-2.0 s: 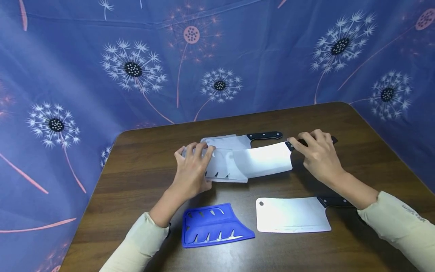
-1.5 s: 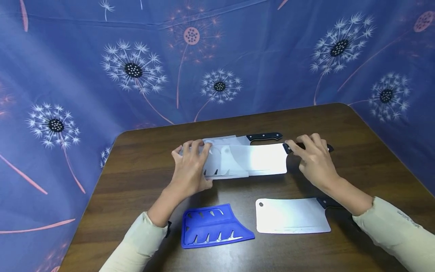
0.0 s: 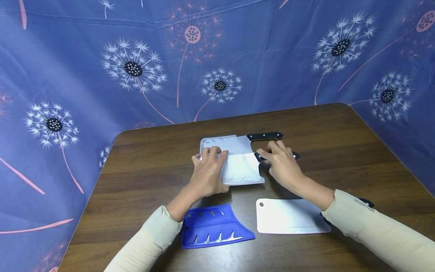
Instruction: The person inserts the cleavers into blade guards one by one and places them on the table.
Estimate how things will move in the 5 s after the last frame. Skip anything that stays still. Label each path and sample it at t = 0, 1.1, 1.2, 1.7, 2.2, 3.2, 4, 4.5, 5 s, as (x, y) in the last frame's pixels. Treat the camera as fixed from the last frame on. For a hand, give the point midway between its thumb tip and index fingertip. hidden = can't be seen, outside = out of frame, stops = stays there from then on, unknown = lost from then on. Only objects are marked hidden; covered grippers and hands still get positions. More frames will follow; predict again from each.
left hand: (231, 171) (234, 175) (234, 176) (235, 178) (236, 179) (235, 187) (229, 203) (227, 213) (228, 220)
right hand: (270, 156) (267, 160) (266, 160) (266, 163) (267, 165) (288, 166) (314, 177) (327, 189) (331, 197)

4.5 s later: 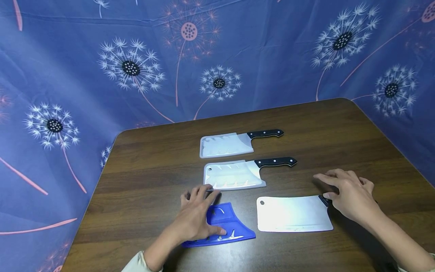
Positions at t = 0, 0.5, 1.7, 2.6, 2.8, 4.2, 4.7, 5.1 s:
large steel cleaver with black handle: (311, 212) (311, 212) (310, 211) (313, 185) (313, 182) (309, 182) (309, 183) (305, 183)
blue blade guard: (214, 225) (214, 225) (215, 225) (212, 199) (210, 193) (206, 187) (206, 186) (209, 189)
left hand: (227, 212) (228, 219) (228, 227) (224, 200) (222, 194) (218, 188) stops
right hand: (328, 186) (333, 194) (337, 202) (347, 181) (349, 178) (347, 178) stops

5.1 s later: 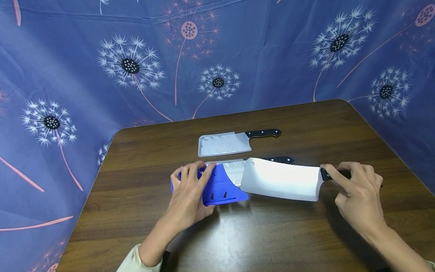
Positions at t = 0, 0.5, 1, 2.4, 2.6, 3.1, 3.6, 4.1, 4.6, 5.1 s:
large steel cleaver with black handle: (302, 181) (304, 183) (298, 185) (282, 185) (279, 185) (273, 187) (268, 187) (266, 190) stops
left hand: (218, 186) (218, 187) (220, 191) (218, 184) (217, 184) (223, 187) (222, 189) (221, 192) stops
right hand: (342, 179) (344, 181) (337, 182) (319, 180) (316, 180) (308, 178) (304, 179) (301, 181) stops

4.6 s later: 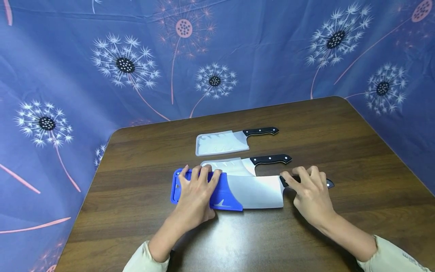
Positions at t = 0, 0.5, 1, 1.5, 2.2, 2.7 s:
large steel cleaver with black handle: (264, 190) (265, 191) (266, 191) (263, 189) (246, 186) (248, 189)
blue blade guard: (205, 190) (206, 191) (207, 191) (209, 190) (219, 188) (222, 195)
left hand: (220, 192) (221, 192) (222, 193) (225, 192) (236, 192) (237, 197)
right hand: (298, 181) (299, 181) (300, 183) (297, 180) (273, 181) (269, 185)

